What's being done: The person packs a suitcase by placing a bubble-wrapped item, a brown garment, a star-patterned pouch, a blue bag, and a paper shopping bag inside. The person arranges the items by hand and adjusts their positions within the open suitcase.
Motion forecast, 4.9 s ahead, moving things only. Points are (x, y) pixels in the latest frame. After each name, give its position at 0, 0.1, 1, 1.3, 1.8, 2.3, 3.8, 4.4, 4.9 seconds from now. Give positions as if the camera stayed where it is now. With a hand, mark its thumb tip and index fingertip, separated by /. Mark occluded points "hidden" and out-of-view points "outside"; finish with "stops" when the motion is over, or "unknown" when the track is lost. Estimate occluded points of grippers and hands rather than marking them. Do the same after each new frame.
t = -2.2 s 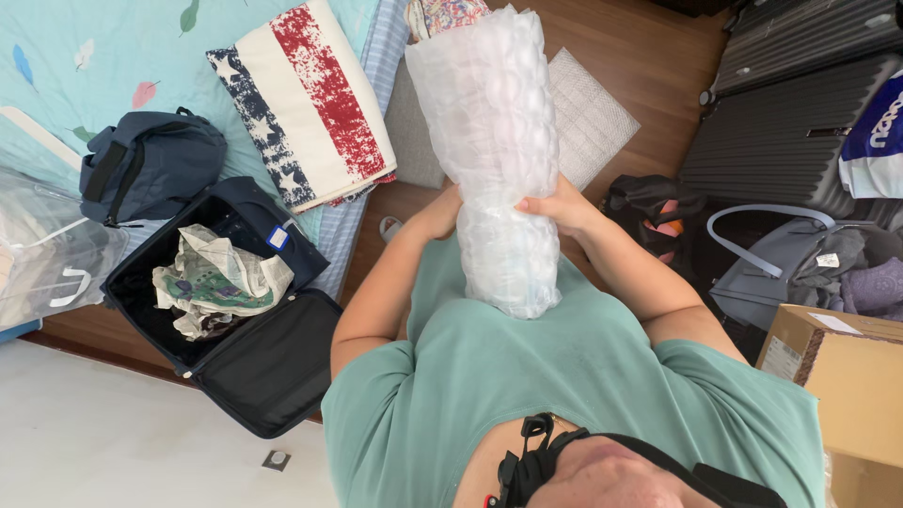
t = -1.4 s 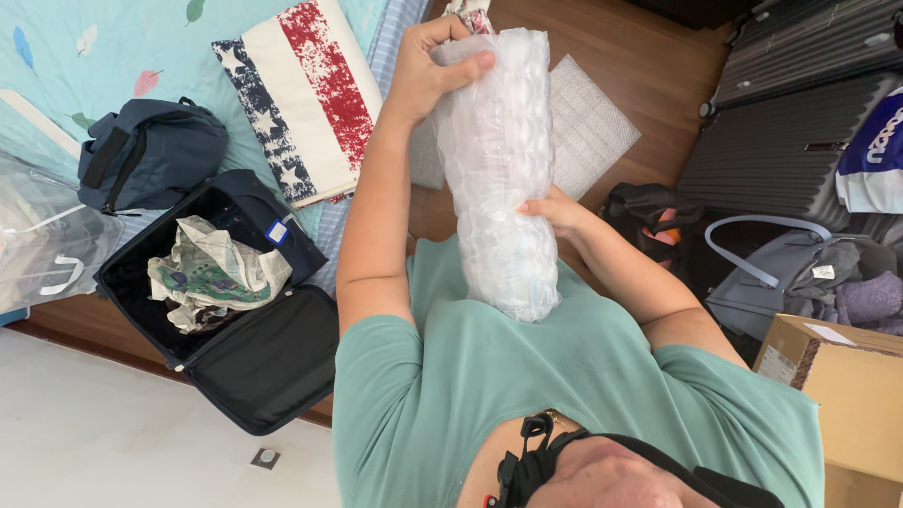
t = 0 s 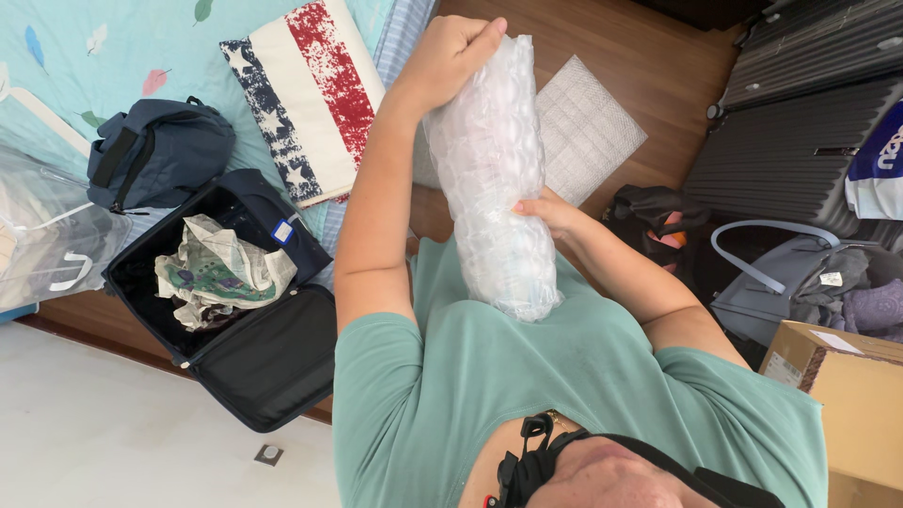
bubble-wrapped roll: (495, 178) (494, 180) (502, 181) (552, 129) (647, 129) (658, 123) (497, 152) (469, 143) (416, 144)
crumpled green-printed newspaper: (222, 271) (222, 271) (222, 271) (222, 271) (222, 271) (222, 271) (292, 213) (281, 212) (205, 367)
left hand: (500, 32)/(465, 60) (502, 34)/(495, 45) (517, 40)/(546, 37) (499, 186)/(487, 91) (619, 233)/(606, 184) (622, 244)/(624, 204) (357, 244)/(319, 277) (347, 262)/(333, 262) (295, 359)/(286, 372)
right hand: (518, 207)/(494, 180) (516, 209)/(492, 186) (524, 209)/(504, 179) (563, 125)/(546, 95) (667, 86)/(647, 50) (648, 122)/(612, 99) (507, 153)/(495, 153) (481, 142)/(466, 149) (426, 144)/(415, 155)

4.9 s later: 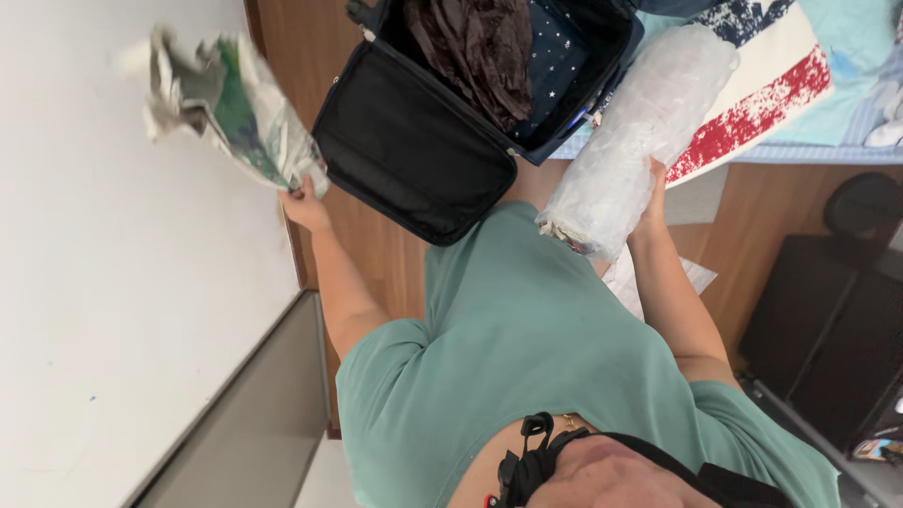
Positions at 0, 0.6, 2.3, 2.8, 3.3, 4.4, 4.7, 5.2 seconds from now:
bubble-wrapped roll: (639, 141) (612, 112) (642, 195) (652, 203) (615, 195) hidden hidden hidden
crumpled green-printed newspaper: (233, 110) (276, 179) (295, 183) stops
brown plastic bag: (473, 54) (473, 54) (498, 19) (584, 32) (716, 53) (737, 174) (768, 193) (622, 207)
left hand: (304, 167)/(282, 168) (316, 178)/(265, 176) outside unknown
right hand: (649, 156)/(621, 144) (624, 129)/(592, 127) (651, 215)/(631, 191) (661, 225)/(640, 199) (646, 196)/(613, 168) (815, 147)/(806, 202) (793, 211)/(734, 257) (704, 307)/(650, 322)

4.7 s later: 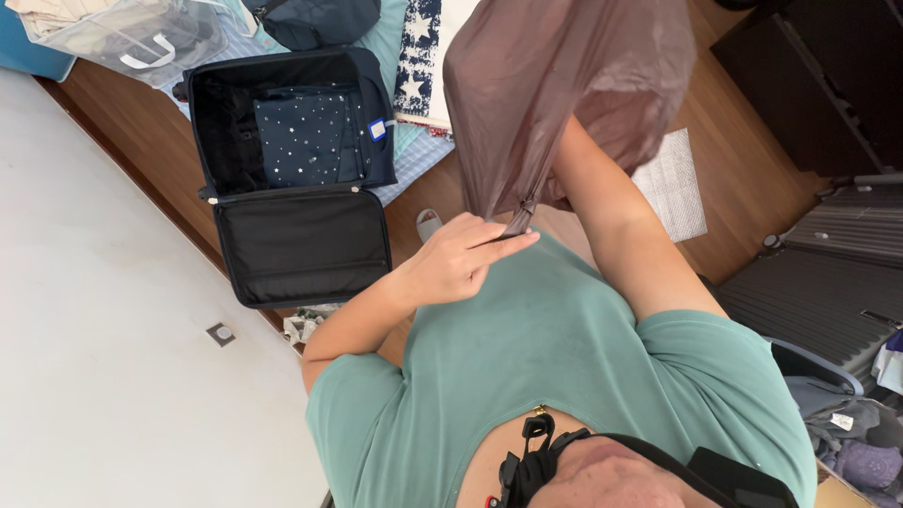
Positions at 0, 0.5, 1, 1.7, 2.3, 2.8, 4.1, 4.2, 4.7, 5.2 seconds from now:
brown plastic bag: (567, 92) (494, 177) (512, 210) (496, 226) (492, 232) (468, 196) (471, 135) (479, 143) (515, 158) (518, 148)
left hand: (482, 254)/(535, 240) (559, 278)/(628, 269) (429, 225)/(380, 129) (458, 212)/(453, 190) (460, 228)/(447, 195) (448, 193)/(448, 180) (417, 143)/(418, 133) (430, 141)/(426, 133) (491, 161)/(468, 140) (483, 163)/(481, 154)
right hand: (602, 89)/(597, 151) (589, 206)/(570, 247) (474, 200)/(459, 190) (479, 212)/(465, 207) (468, 221)/(461, 215) (462, 185)/(453, 182) (511, 88)/(509, 71) (519, 85)/(521, 78) (521, 98)/(528, 97) (541, 87)/(528, 87)

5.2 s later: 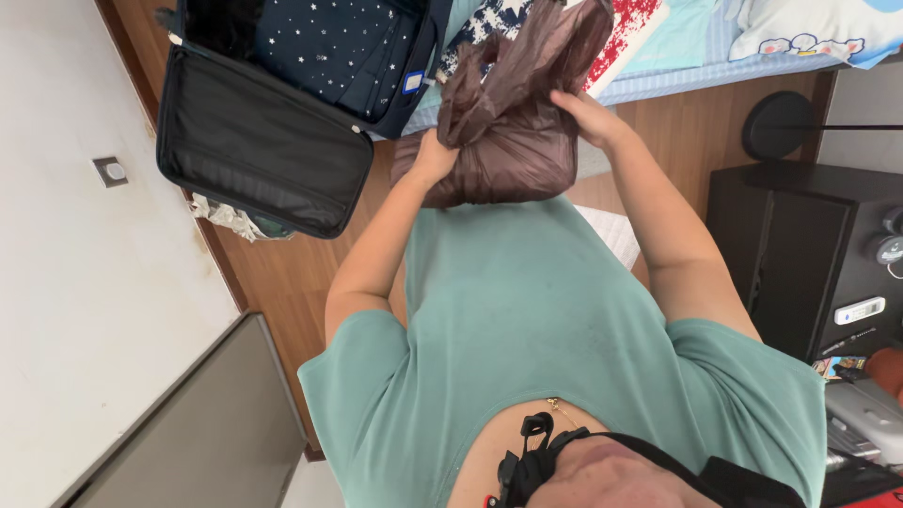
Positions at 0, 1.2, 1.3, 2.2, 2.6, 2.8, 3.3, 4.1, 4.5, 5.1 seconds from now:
brown plastic bag: (501, 141) (489, 164) (487, 157) (496, 137) (513, 146) (507, 156) (501, 148) (489, 148) (478, 146) (492, 150)
left hand: (461, 137)/(462, 126) (481, 138)/(488, 116) (474, 137)/(482, 107) (447, 176)/(418, 87) (476, 183)/(454, 114) (482, 194)/(464, 119) (455, 144)/(467, 122) (502, 177)/(482, 128) (496, 192)/(489, 142) (498, 180)/(496, 137)
right hand: (553, 94)/(539, 84) (481, 168)/(472, 136) (485, 161)/(467, 125) (522, 123)/(515, 91) (522, 130)/(511, 104) (517, 129)/(502, 110) (524, 118)/(511, 98) (523, 107)/(500, 94) (490, 139)/(493, 108) (483, 148)/(487, 122)

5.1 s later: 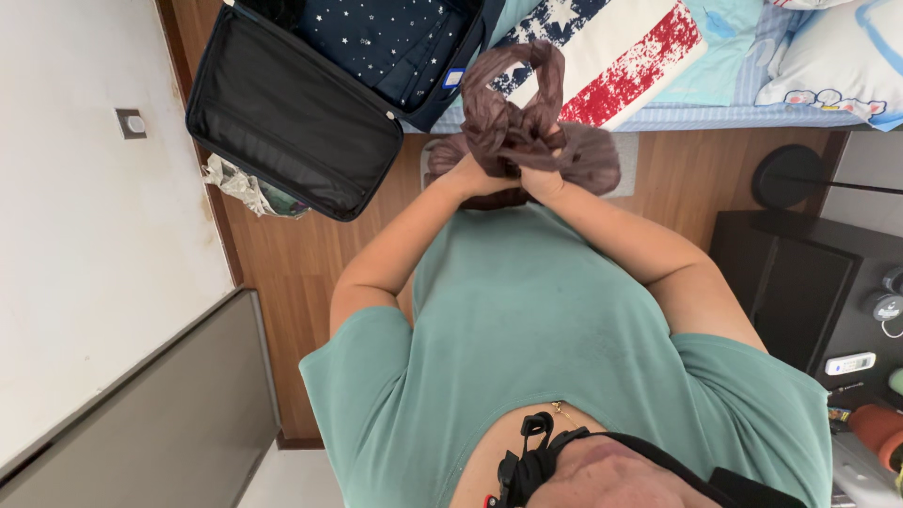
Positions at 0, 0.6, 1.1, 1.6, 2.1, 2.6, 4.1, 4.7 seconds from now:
brown plastic bag: (522, 152) (510, 133) (527, 97) (532, 108) (532, 106) (535, 112) (518, 49) (515, 38)
left hand: (523, 182)/(527, 141) (497, 141)/(503, 128) (468, 105)/(466, 84) (479, 93)/(480, 89) (472, 91)/(462, 86) (491, 89)/(478, 83) (499, 74)/(520, 62) (488, 37)/(507, 19)
right hand: (513, 150)/(521, 124) (517, 149)/(527, 99) (596, 128)/(552, 91) (578, 114)/(539, 104) (549, 121)/(535, 112) (554, 127)/(526, 120) (529, 77)/(534, 54) (523, 76)/(527, 60)

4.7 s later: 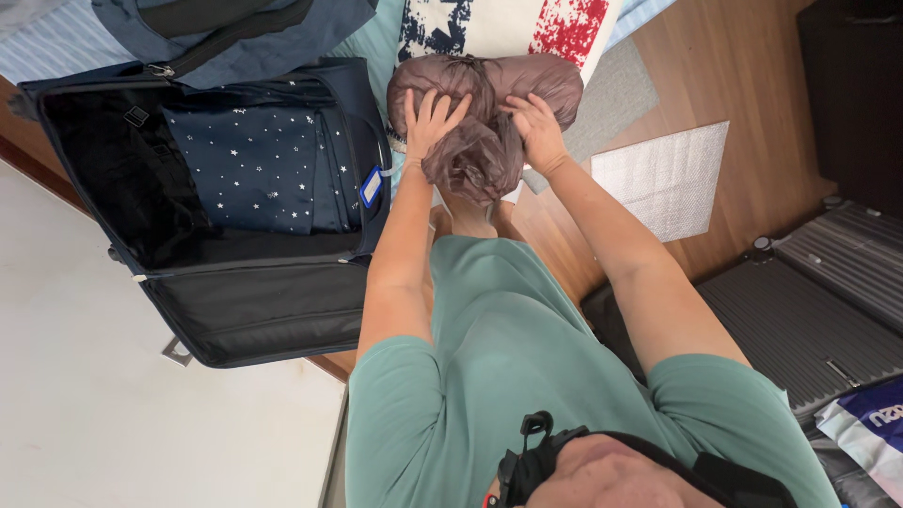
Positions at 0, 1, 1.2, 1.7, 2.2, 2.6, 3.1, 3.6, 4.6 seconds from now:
left hand: (459, 120)/(467, 96) (454, 103)/(456, 100) (452, 96)/(451, 83) (474, 107)/(431, 91) (473, 125)/(432, 82) (474, 132)/(443, 78) (456, 119)/(462, 102) (475, 112)/(462, 102) (427, 205)/(418, 196)
right hand: (513, 131)/(509, 116) (509, 109)/(520, 82) (507, 105)/(515, 93) (493, 93)/(523, 74) (494, 115)/(518, 73) (498, 119)/(511, 80) (507, 123)/(512, 105) (488, 151)/(482, 116) (509, 121)/(521, 69)

